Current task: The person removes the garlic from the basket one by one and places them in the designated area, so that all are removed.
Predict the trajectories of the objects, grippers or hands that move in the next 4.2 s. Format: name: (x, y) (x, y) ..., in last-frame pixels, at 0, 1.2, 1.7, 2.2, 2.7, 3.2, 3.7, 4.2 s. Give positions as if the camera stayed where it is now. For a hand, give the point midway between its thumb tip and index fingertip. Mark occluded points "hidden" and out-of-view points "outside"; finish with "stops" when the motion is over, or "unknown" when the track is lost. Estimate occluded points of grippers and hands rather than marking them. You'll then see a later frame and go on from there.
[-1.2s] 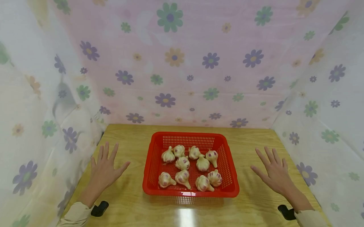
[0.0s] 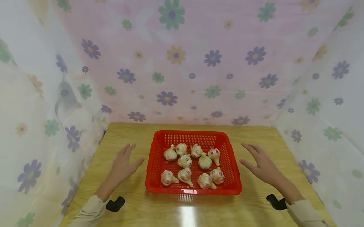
left hand: (142, 152) (156, 153) stops
right hand: (245, 153) (210, 153) (198, 157) (190, 160) (189, 161) (185, 167) stops

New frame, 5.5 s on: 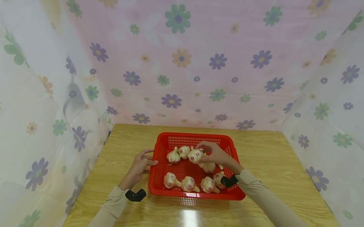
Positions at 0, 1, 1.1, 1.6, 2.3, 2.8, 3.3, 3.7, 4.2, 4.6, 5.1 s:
white garlic bulb with purple streaks: (196, 156) (211, 147) (213, 147) (220, 145) (231, 142) (239, 141) (242, 146) (243, 148) (244, 151) stops
right hand: (200, 156) (216, 147) (218, 147) (226, 144) (237, 140) (244, 140) (248, 143) (249, 145) (251, 149) stops

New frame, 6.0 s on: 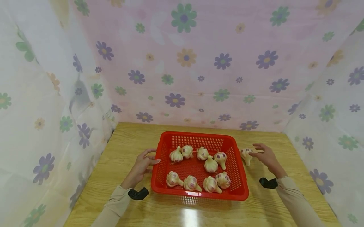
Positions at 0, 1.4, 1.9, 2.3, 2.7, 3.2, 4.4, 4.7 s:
white garlic bulb with purple streaks: (176, 155) (176, 155) (176, 155) (176, 155) (176, 155) (176, 154) (173, 161) (172, 161)
right hand: (254, 149) (213, 142) (197, 150) (183, 155) (177, 156) (179, 155) (174, 163) (173, 163)

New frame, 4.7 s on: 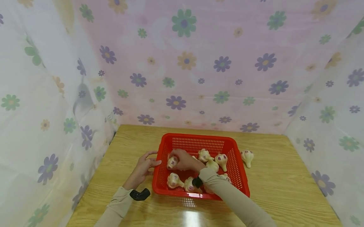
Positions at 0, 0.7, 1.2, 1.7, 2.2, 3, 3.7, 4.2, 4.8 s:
white garlic bulb with purple streaks: (173, 163) (173, 166) (177, 160) (188, 155) (201, 152) (223, 147) (237, 147) (245, 146) (252, 146)
right hand: (173, 164) (174, 165) (179, 160) (191, 155) (205, 152) (229, 146) (244, 146) (251, 145) (259, 145)

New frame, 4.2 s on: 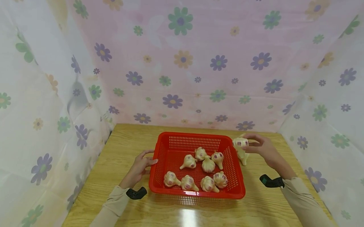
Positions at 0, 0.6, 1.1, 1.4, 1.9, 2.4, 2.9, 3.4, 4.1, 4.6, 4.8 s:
white garlic bulb with purple streaks: (241, 144) (248, 144) (255, 145) (258, 147) (258, 151) (257, 154) stops
right hand: (247, 143) (255, 143) (262, 144) (265, 147) (264, 150) (263, 152) (261, 153) (262, 152) (264, 150) (258, 144) (252, 143)

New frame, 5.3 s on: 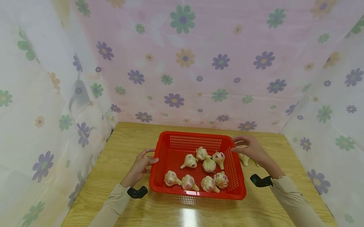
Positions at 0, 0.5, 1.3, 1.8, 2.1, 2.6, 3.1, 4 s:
right hand: (235, 146) (218, 151) (193, 161) (179, 169) (173, 172) (171, 177) (170, 180) (169, 180)

